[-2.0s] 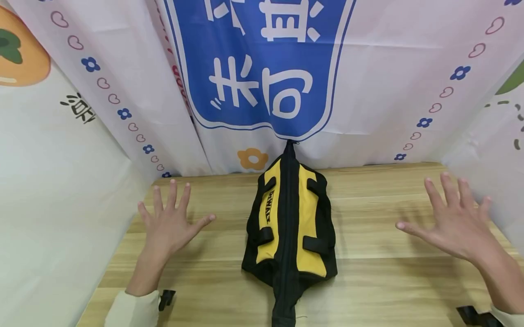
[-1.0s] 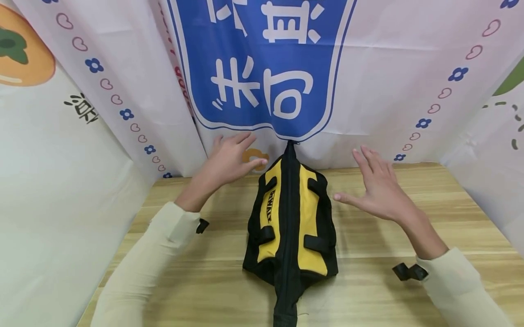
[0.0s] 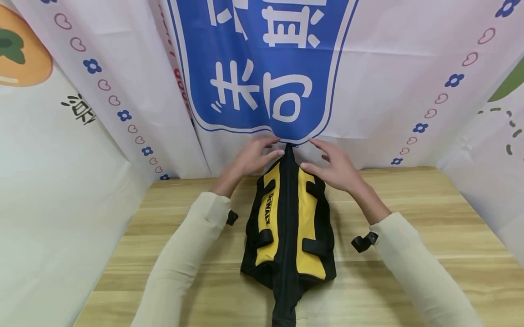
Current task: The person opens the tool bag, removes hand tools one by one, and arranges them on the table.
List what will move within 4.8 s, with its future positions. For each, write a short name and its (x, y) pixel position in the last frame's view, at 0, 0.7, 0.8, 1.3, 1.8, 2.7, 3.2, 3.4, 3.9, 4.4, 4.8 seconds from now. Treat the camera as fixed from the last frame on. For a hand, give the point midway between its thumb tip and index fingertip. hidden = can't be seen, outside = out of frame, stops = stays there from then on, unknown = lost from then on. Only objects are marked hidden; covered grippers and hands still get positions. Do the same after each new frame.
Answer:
right hand: (299, 152) (289, 148) (289, 148) (288, 147) (288, 147) (286, 165) (288, 199) (288, 215) (288, 259) (287, 280) (288, 261)

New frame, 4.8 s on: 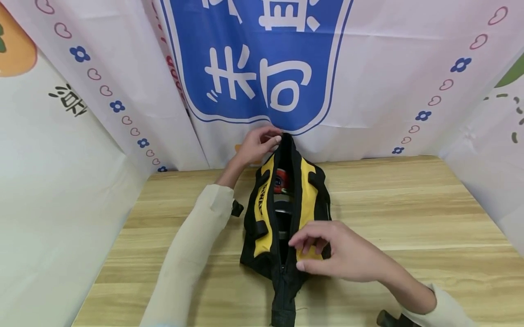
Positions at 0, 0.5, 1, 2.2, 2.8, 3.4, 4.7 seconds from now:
left hand: (274, 137) (269, 154) (271, 181) (244, 197) (226, 197) (228, 197) (226, 186)
right hand: (286, 255) (292, 204) (283, 192) (314, 197) (334, 196) (337, 193) (311, 178)

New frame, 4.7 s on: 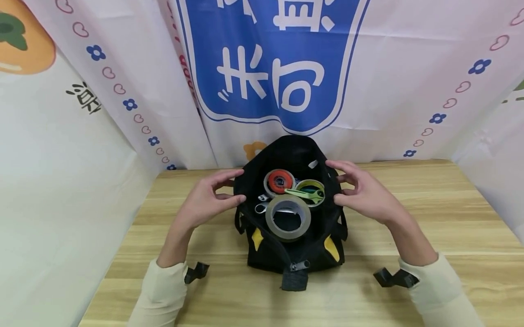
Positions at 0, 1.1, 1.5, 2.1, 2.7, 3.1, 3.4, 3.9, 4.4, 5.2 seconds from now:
clear packing tape roll: (288, 216) (288, 216) (288, 216) (288, 216) (288, 218) (296, 218) (305, 207) (308, 186) (357, 158) (388, 176)
right hand: (322, 179) (281, 169) (271, 180) (277, 197) (281, 200) (290, 200) (298, 189) (307, 165) (360, 139) (394, 163)

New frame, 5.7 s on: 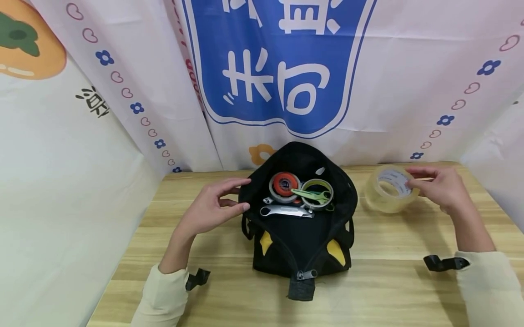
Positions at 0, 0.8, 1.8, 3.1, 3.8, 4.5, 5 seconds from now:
light green scissors: (311, 194) (311, 194) (311, 194) (311, 194) (311, 194) (297, 194) (295, 194)
right hand: (396, 177) (388, 183) (360, 151) (286, 168) (285, 187) (286, 195) (287, 195)

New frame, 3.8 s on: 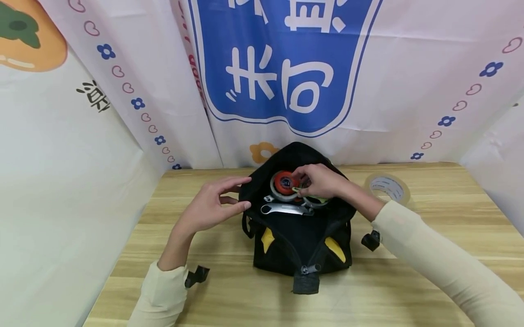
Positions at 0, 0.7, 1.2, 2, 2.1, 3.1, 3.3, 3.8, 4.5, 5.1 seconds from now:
light green scissors: (311, 196) (299, 193) (298, 192) (310, 190) (310, 188) (369, 168) (385, 167) (418, 169) (437, 182) (447, 193)
right hand: (287, 185) (287, 194) (288, 194) (288, 174) (289, 171) (346, 141) (361, 140) (393, 144) (410, 155) (421, 165)

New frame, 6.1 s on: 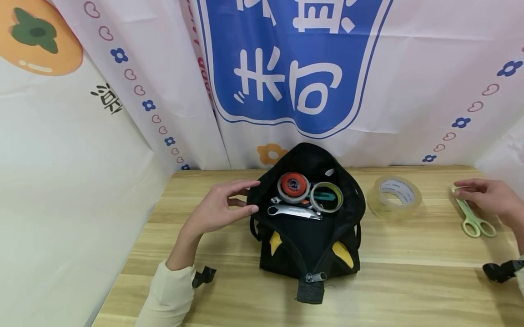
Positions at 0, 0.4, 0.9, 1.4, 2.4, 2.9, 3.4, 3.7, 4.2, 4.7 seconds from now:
right hand: (450, 187) (439, 179) (400, 164) (360, 161) (293, 174) (283, 183) (283, 192) (282, 196) (282, 200) (283, 193)

